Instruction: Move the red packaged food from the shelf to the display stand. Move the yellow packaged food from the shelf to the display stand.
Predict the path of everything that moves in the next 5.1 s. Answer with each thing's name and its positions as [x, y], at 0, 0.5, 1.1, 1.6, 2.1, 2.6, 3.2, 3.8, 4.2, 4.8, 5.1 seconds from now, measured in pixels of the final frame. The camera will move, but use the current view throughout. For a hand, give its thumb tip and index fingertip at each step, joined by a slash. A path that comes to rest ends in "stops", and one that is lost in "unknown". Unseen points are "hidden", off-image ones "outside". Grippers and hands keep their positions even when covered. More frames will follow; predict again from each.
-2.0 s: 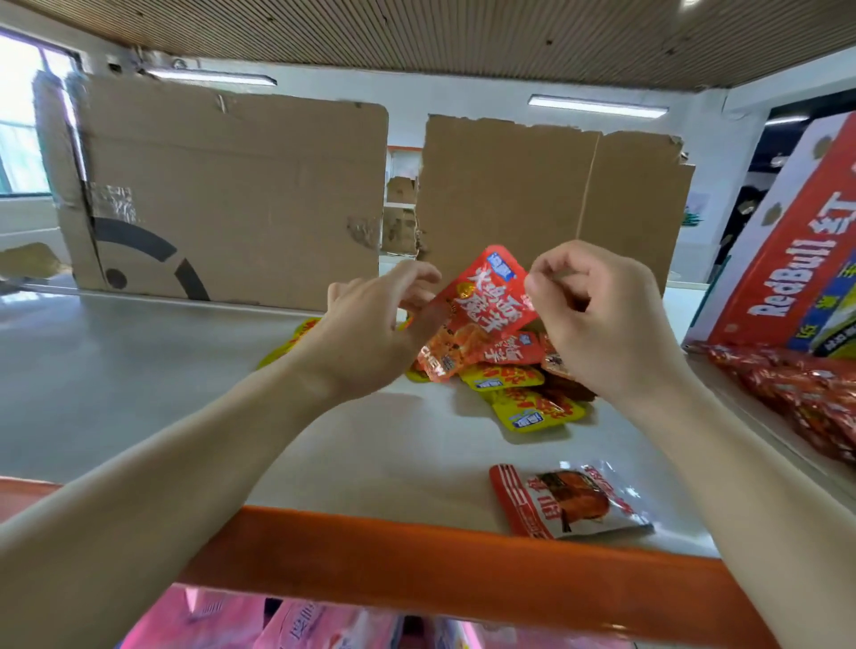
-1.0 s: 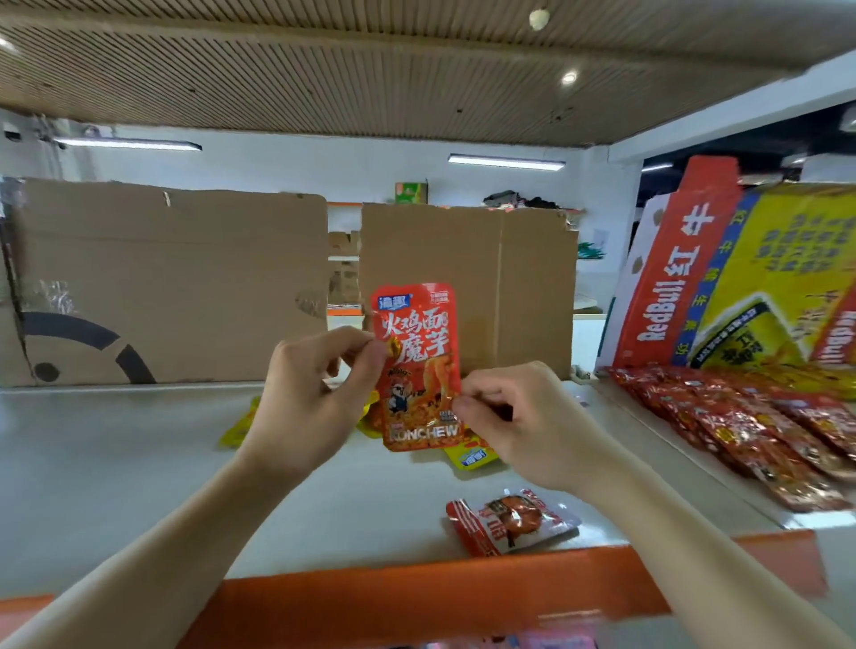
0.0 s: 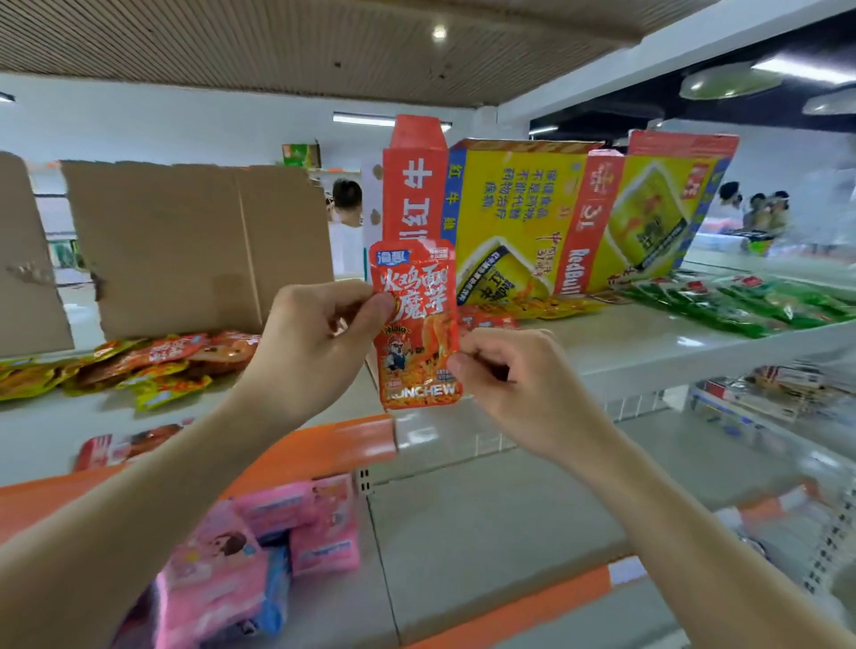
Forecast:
red konjac snack packet: [416, 324] [533, 275] [467, 336] [465, 365] stops
yellow tofu snack packet: outside outside outside outside outside outside outside outside outside outside [13, 384]
left hand: [388, 295]/[376, 339] [525, 251]/[529, 281] [461, 304]/[455, 326] [456, 326]/[443, 350] [461, 334]/[441, 355] [463, 330]/[444, 354] [459, 336]/[434, 311] [270, 380]/[258, 348] outside outside outside
right hand: [450, 354]/[461, 383] [587, 311]/[586, 334] [510, 333]/[520, 350] [491, 349]/[509, 362] [498, 358]/[480, 352] [502, 341]/[493, 334] [497, 326]/[486, 305] [304, 362]/[304, 313] [70, 358]/[93, 325] outside outside

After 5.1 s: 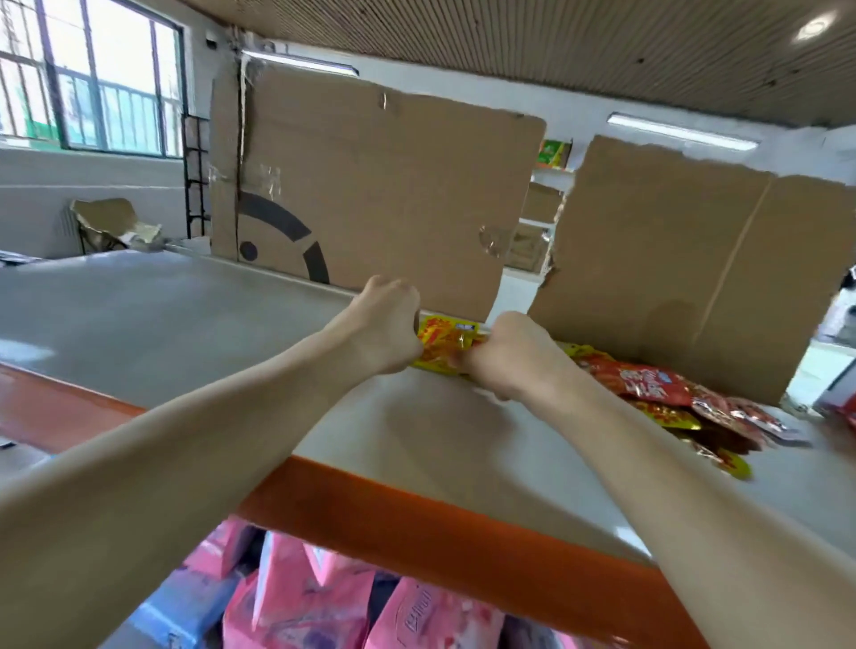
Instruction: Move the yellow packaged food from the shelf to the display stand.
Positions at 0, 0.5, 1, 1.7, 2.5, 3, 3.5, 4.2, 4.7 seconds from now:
yellow tofu snack packet: [445, 344] [455, 336] [455, 269] outside hidden outside outside outside outside
left hand: [395, 332]/[399, 344] [422, 338]/[432, 354] [410, 227]/[429, 250] outside unknown
right hand: [460, 354]/[485, 364] [472, 343]/[491, 355] [503, 299]/[512, 324] outside unknown

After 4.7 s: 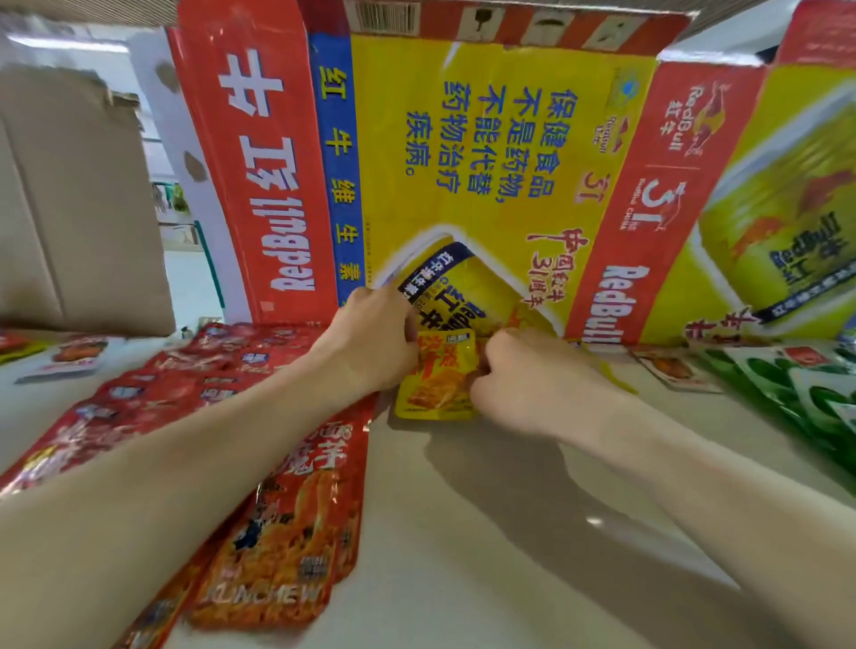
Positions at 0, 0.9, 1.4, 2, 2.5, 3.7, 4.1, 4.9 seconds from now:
yellow tofu snack packet: [439, 376] [445, 389] [448, 394] [449, 404] [449, 405] [459, 385] [459, 385] hidden
left hand: [410, 344]/[416, 353] [414, 357]/[429, 366] [421, 346]/[413, 357] [476, 373]/[459, 345] [478, 371]/[454, 353] unknown
right hand: [470, 376]/[497, 377] [473, 390]/[504, 398] [526, 368]/[523, 361] [542, 366]/[519, 341] [563, 367]/[547, 344] unknown

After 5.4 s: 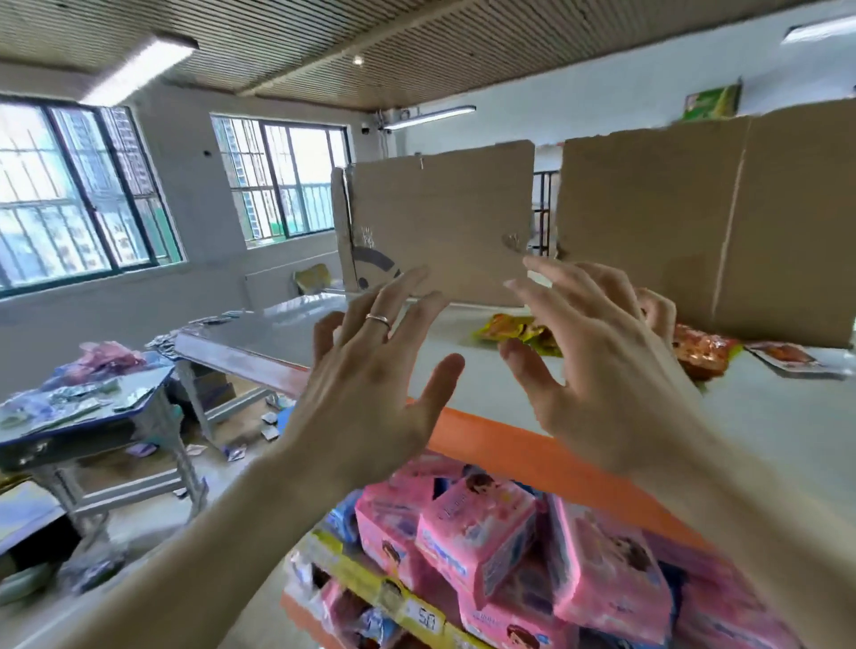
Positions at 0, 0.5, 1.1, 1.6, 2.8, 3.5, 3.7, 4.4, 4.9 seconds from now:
yellow tofu snack packet: [502, 329] [502, 329] [492, 325] [491, 325] [474, 261] [464, 258] [469, 275] outside hidden
left hand: [454, 354]/[444, 296] [485, 296]/[495, 247] [495, 318]/[493, 312] [499, 308]/[493, 308] [474, 245]/[477, 243] [464, 236]/[468, 241] [472, 251]/[477, 265] outside unknown
right hand: [506, 344]/[504, 285] [534, 271]/[545, 239] [503, 333]/[525, 334] [525, 328]/[532, 336] [498, 280]/[506, 292] [505, 275]/[499, 303] [509, 294]/[504, 326] unknown

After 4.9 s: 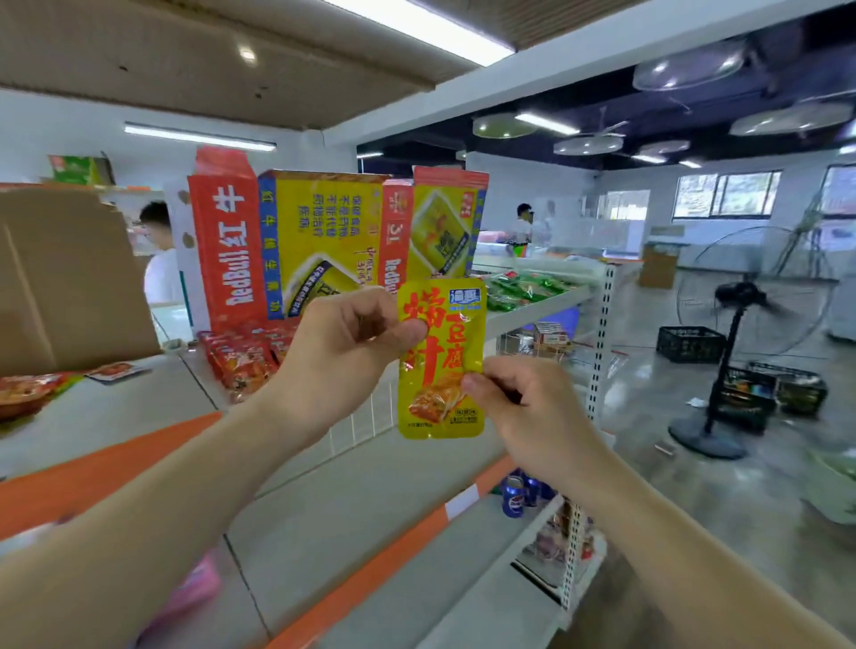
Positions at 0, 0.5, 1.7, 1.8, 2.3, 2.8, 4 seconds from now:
yellow tofu snack packet: [441, 357] [549, 350] [452, 265] [452, 251] [454, 220] [404, 264] [386, 300]
left hand: [425, 322]/[394, 345] [530, 322]/[505, 341] [432, 257]/[430, 264] [423, 243]/[425, 249] [404, 209]/[398, 209] [361, 268]/[357, 265] [367, 316]/[351, 315]
right hand: [461, 375]/[496, 418] [553, 367]/[557, 397] [446, 277]/[467, 295] [439, 263]/[460, 279] [420, 232]/[440, 246] [391, 279]/[400, 290] [381, 299]/[383, 307]

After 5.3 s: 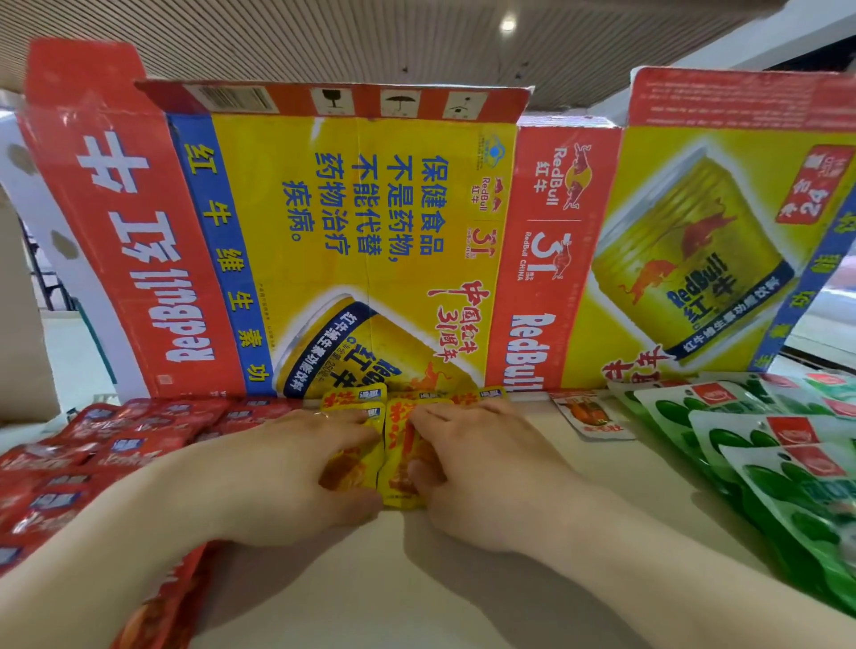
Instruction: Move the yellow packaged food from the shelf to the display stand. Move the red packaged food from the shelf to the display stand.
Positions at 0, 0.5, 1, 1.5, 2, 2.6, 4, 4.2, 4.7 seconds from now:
yellow tofu snack packet: [354, 464] [378, 552] [378, 552] [378, 552] hidden hidden hidden hidden hidden
yellow tofu snack packet: [408, 455] [486, 547] [486, 547] [486, 547] hidden hidden hidden hidden hidden
left hand: [390, 495]/[392, 425] [424, 415]/[396, 367] outside/[317, 468] unknown
right hand: [408, 452]/[409, 431] [438, 406]/[425, 341] outside/[428, 426] unknown

